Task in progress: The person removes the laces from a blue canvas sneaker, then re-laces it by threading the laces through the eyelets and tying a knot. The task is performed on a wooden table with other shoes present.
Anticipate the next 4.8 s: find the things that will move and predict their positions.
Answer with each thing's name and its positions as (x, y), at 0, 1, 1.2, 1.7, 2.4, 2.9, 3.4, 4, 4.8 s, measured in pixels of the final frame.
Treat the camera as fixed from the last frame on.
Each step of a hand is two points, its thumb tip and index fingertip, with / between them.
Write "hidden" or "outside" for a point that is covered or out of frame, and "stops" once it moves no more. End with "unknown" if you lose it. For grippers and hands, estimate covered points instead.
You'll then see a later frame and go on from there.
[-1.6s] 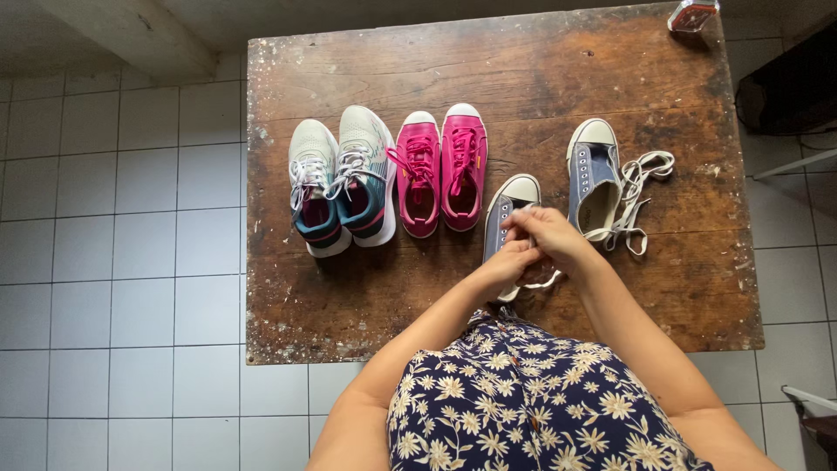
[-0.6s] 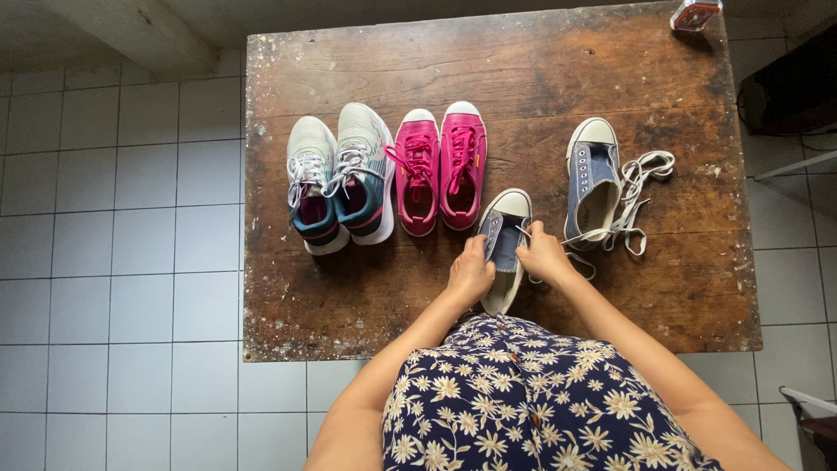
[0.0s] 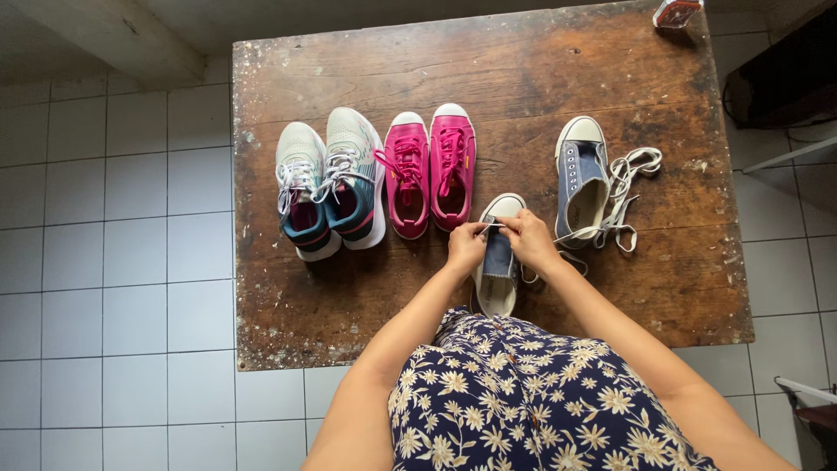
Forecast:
blue canvas sneaker: (498, 255) (499, 256) (498, 256) (496, 257) (498, 257) (499, 256) (499, 256) (498, 256) (502, 222)
white shoelace: (539, 264) (556, 258) (557, 259) (538, 257) (502, 232) (513, 230) (499, 230) (492, 230) (485, 196)
left hand: (484, 235)/(486, 225) (484, 229)/(489, 227) (490, 227)/(488, 224) (458, 189)/(463, 190) (495, 242)/(494, 216) (466, 195)/(470, 196) (436, 170)/(442, 166) (495, 257)/(491, 236) (496, 227)/(493, 222)
right hand: (503, 229)/(499, 218) (496, 231)/(499, 229) (498, 235)/(499, 230) (505, 240)/(502, 228) (510, 231)/(510, 206) (569, 233)/(562, 200) (540, 264)/(533, 246) (520, 273)/(528, 277) (518, 250)/(540, 246)

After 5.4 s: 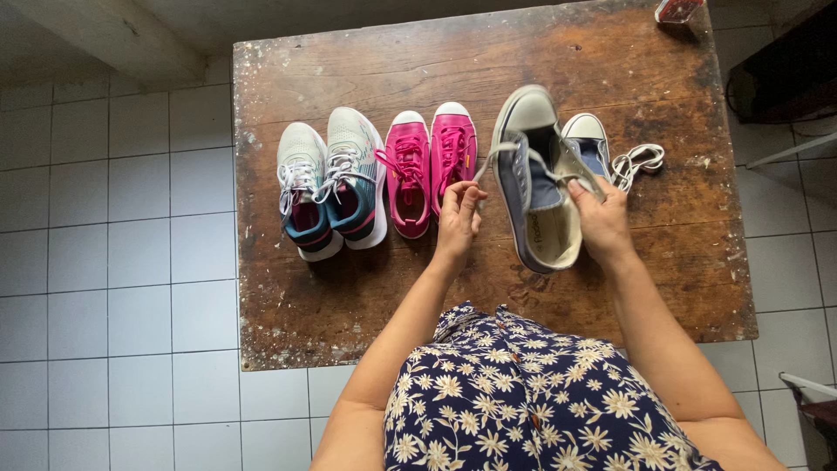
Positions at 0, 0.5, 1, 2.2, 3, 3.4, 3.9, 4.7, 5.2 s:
blue canvas sneaker: (536, 181) (476, 178) (485, 182) (495, 164) (479, 188) (486, 204) (497, 237) (453, 217) (447, 217)
white shoelace: (513, 148) (483, 177) (471, 152) (486, 154) (471, 176) (481, 179) (475, 188) (480, 141) (475, 150)
left hand: (474, 191)/(480, 188) (448, 181)/(491, 179) (463, 185)/(494, 189) (464, 192)/(486, 183) (449, 202)/(448, 166) (470, 212)/(481, 189) (486, 236)/(491, 226) (418, 217)/(431, 188) (412, 211)/(423, 186)
right hand: (575, 184)/(564, 189) (538, 212)/(539, 204) (510, 207)/(521, 177) (520, 194)/(518, 180) (499, 215)/(508, 188) (494, 215)/(499, 212) (453, 172)/(456, 176) outside unknown

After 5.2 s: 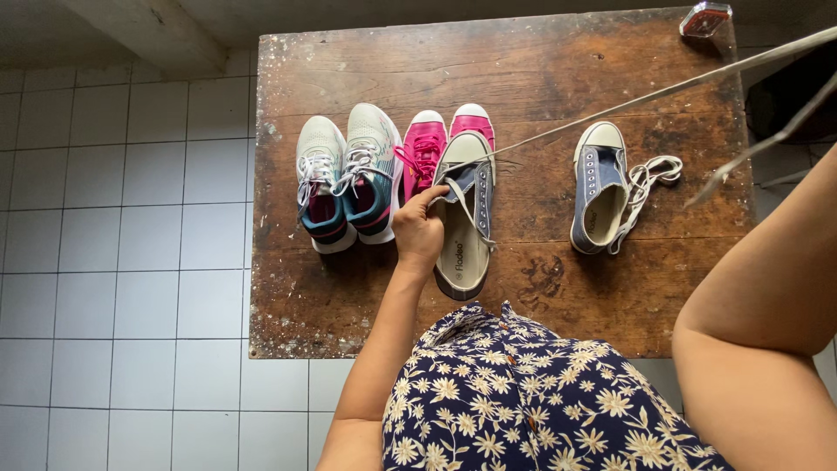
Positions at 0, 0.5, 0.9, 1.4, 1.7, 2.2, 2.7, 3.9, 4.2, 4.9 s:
blue canvas sneaker: (464, 216) (432, 213) (450, 216) (457, 222) (475, 240) (466, 235) (460, 227) (468, 227) (469, 230) (477, 228)
white shoelace: (497, 150) (492, 158) (498, 190) (495, 193) (509, 193) (506, 185) (512, 226) (501, 208) (505, 213) (503, 202)
left hand: (431, 208)/(443, 183) (400, 208)/(409, 187) (419, 218)/(435, 190) (429, 224)/(446, 196) (451, 233)/(471, 214) (439, 231)/(461, 208) (430, 229)/(451, 201) (439, 232)/(458, 203) (442, 236)/(460, 206) (452, 235)/(473, 208)

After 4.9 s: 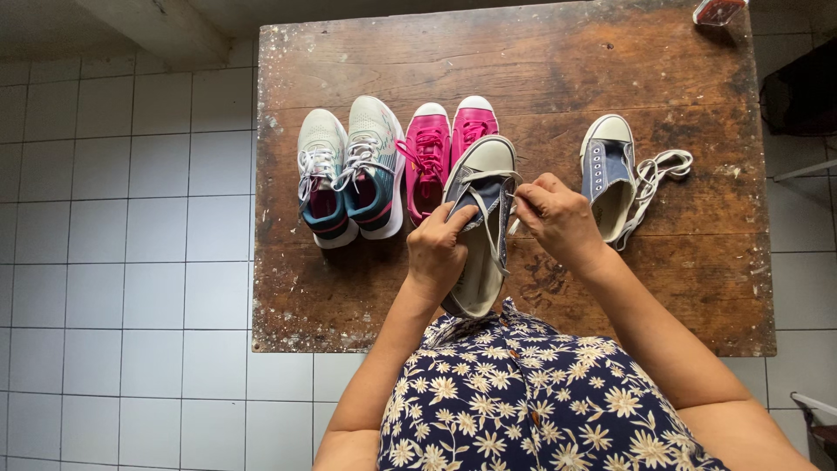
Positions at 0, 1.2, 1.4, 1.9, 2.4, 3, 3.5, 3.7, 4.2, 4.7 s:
blue canvas sneaker: (477, 226) (488, 228) (486, 233) (485, 229) (481, 226) (485, 235) (503, 250) (496, 250) (497, 240) (495, 236)
white shoelace: (505, 199) (499, 198) (496, 201) (489, 199) (488, 197) (487, 201) (537, 216) (534, 213) (513, 201) (507, 198)
left hand: (452, 233)/(473, 205) (463, 235)/(479, 212) (457, 233)/(477, 210) (459, 228)/(469, 210) (468, 228)/(475, 202) (460, 227)/(474, 202) (479, 242)/(502, 214) (490, 244)/(497, 237) (478, 248)/(491, 215) (476, 246)/(491, 224)
right hand: (518, 200)/(518, 192) (520, 202)/(521, 202) (517, 209)/(523, 206) (517, 207)/(522, 203) (506, 208)/(507, 194) (508, 206)/(516, 208) (661, 99)/(647, 118) (642, 121)/(632, 126) (525, 221)/(525, 193) (521, 213)/(520, 185)

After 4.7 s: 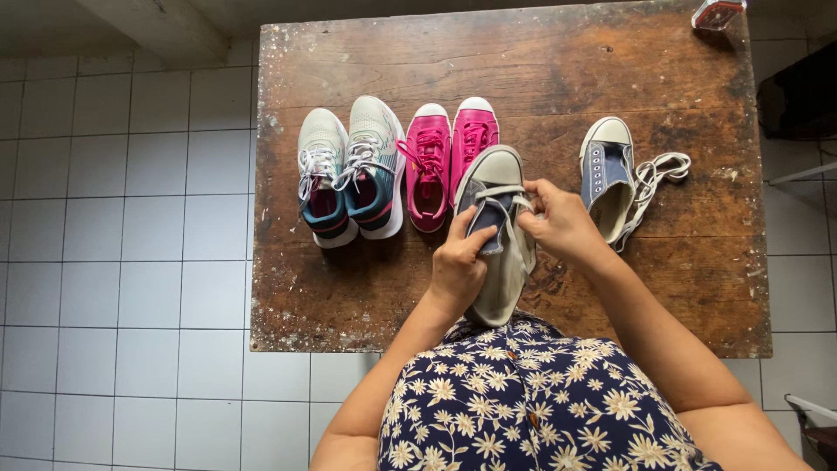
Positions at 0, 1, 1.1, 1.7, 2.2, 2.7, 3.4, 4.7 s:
blue canvas sneaker: (496, 235) (495, 234) (493, 231) (495, 215) (490, 224) (491, 225) (489, 216) (477, 209)
white shoelace: (507, 198) (535, 195) (521, 196) (508, 182) (509, 189) (516, 188) (510, 186) (485, 190)
left hand: (477, 245)/(492, 223) (475, 238)/(490, 222) (476, 237)/(490, 223) (472, 231)/(490, 213) (466, 235)/(483, 219) (468, 237)/(484, 221) (477, 231)/(487, 217) (454, 222)/(469, 203)
right hand: (522, 213)/(521, 185) (746, 86)/(730, 79) (684, 98)/(700, 78) (519, 183)/(530, 177) (525, 190)/(535, 179) (550, 153)/(547, 167) (559, 175)/(556, 165) (503, 225)/(513, 218)

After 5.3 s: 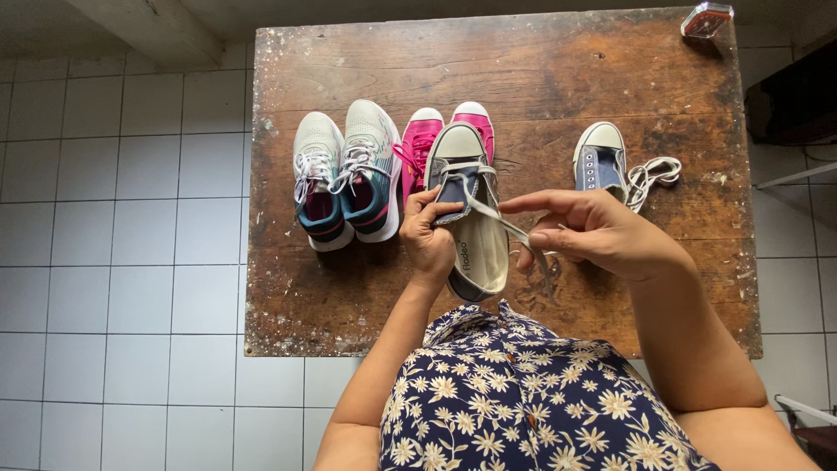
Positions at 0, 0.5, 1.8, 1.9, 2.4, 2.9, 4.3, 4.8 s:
blue canvas sneaker: (468, 212) (476, 209) (485, 211) (484, 213) (483, 214) (479, 215) (482, 227) (487, 226)
white shoelace: (481, 199) (487, 186) (487, 179) (486, 181) (486, 182) (485, 181) hidden (487, 195)
left hand: (446, 218)/(458, 201) (460, 226)/(474, 210) (478, 239)/(493, 221) (477, 241)/(493, 222) (475, 247)/(493, 230) (473, 245)/(489, 233) (463, 241)/(478, 233) (470, 245)/(486, 236)
right hand: (532, 237)/(500, 210) (508, 217)/(515, 196) (492, 196)/(494, 190) (491, 195)/(493, 190) (492, 198)/(491, 191) (491, 193)/(493, 183) unknown

